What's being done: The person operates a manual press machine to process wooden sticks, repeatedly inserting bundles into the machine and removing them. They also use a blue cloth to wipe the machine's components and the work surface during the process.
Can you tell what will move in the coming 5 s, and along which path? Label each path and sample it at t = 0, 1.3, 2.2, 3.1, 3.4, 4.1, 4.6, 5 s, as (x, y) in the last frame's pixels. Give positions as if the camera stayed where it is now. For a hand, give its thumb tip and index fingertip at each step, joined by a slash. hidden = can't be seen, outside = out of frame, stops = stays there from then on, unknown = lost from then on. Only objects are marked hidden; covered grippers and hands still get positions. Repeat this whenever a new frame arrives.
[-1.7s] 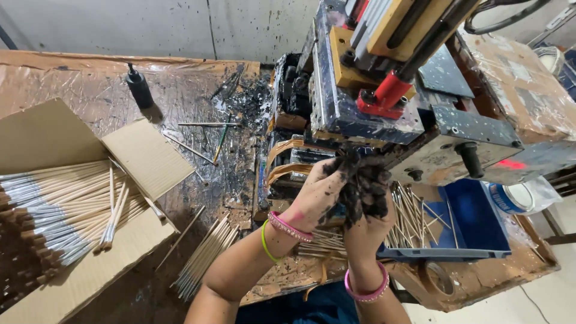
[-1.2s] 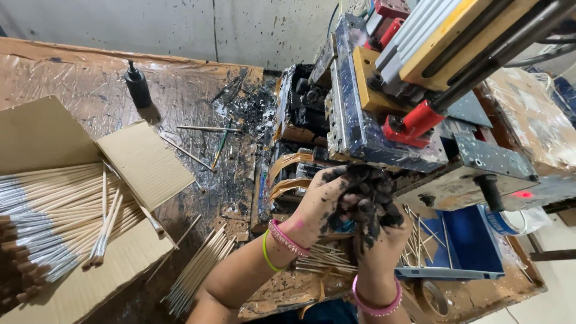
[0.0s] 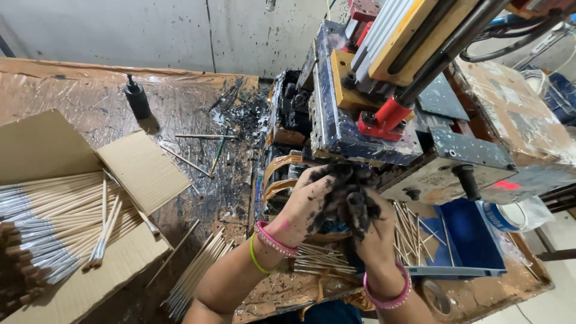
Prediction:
black ink-stained rag: (347, 198) (342, 195) (335, 184) (288, 285) (300, 279) (325, 260) (345, 244) (330, 177)
bundle of wooden paintbrushes: (198, 273) (198, 273) (198, 273) (201, 260) (205, 251) (187, 255) (285, 258) (225, 129)
left hand: (333, 174)/(345, 168) (331, 182)/(340, 172) (319, 164)/(332, 159) (204, 285)/(177, 245) (206, 270)/(176, 229) (185, 266)/(188, 249) (270, 263)/(271, 244) (249, 164)/(252, 158)
right hand: (349, 199)/(342, 203) (350, 196)/(349, 188) (356, 192)/(349, 178) (294, 286)/(293, 264) (298, 283)/(291, 273) (408, 213)/(446, 193) (333, 244)/(331, 235) (340, 197)/(326, 176)

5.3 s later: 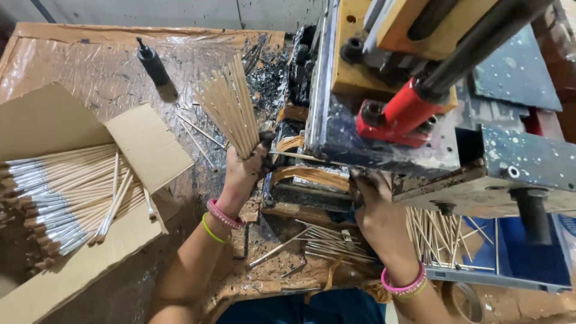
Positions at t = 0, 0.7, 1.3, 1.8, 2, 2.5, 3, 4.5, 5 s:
black ink-stained rag: (360, 183) (380, 215) (374, 226) (362, 179) (360, 192) (410, 237) (378, 247) (412, 274) (359, 185)
bundle of wooden paintbrushes: (232, 112) (216, 144) (256, 173) (239, 112) (241, 112) (207, 168) (292, 213) (220, 198) (224, 118)
single wooden paintbrush: (304, 157) (323, 181) hidden hidden hidden hidden hidden hidden hidden
single wooden paintbrush: hidden hidden (314, 210) (309, 160) (293, 157) (359, 196) hidden hidden hidden
left hand: (261, 149)/(261, 153) (244, 170)/(245, 168) (263, 199)/(272, 189) (264, 145)/(264, 149) (265, 144)/(264, 148) (233, 185)/(239, 178) (274, 234)/(286, 220) (237, 222)/(243, 212) (250, 153)/(253, 151)
right hand: (366, 204)/(359, 177) (388, 218)/(384, 199) (366, 221)/(367, 209) (367, 201)/(360, 174) (368, 203)/(361, 180) (405, 237)/(406, 225) (367, 243)/(364, 235) (409, 273)/(415, 257) (362, 212)/(347, 184)

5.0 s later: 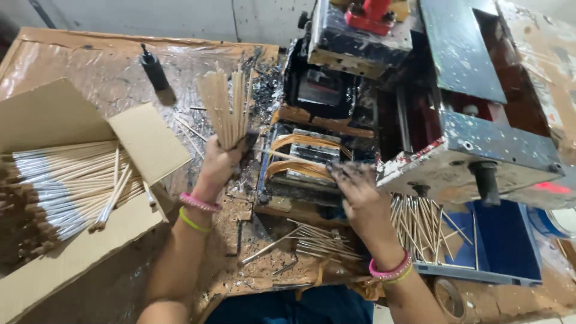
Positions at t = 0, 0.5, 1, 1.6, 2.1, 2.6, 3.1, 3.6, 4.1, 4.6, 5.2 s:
black ink-stained rag: (347, 172) (355, 188) (363, 203) (362, 228) (350, 165) (347, 165) (382, 250) (345, 177) (359, 195) (372, 212) (361, 222)
bundle of wooden paintbrushes: (227, 110) (237, 110) (216, 148) (255, 174) (242, 111) (232, 130) (205, 217) (211, 123) (234, 109) (208, 148) (254, 172)
single wooden paintbrush: (295, 159) (282, 149) (313, 176) hidden hidden hidden hidden hidden hidden hidden hidden
single wooden paintbrush: hidden hidden hidden (307, 213) (301, 153) (299, 152) hidden hidden hidden hidden hidden
single wooden paintbrush: hidden hidden hidden hidden hidden hidden hidden (286, 165) (284, 151) (322, 176) hidden
left hand: (248, 146)/(251, 145) (255, 144)/(255, 143) (232, 168)/(233, 168) (258, 202)/(266, 199) (256, 146)/(255, 148) (245, 160)/(244, 161) (224, 227)/(227, 219) (239, 154)/(246, 153) (256, 142)/(256, 145) (237, 167)/(243, 171) (254, 201)/(254, 204)
right hand: (349, 197)/(336, 171) (352, 193)/(345, 170) (367, 208)/(363, 191) (350, 229)/(347, 217) (351, 192)/(339, 161) (351, 182)/(343, 162) (378, 252)/(384, 233) (349, 195)/(333, 172) (355, 194)/(344, 169) (375, 212)/(375, 200) (352, 218)/(348, 207)

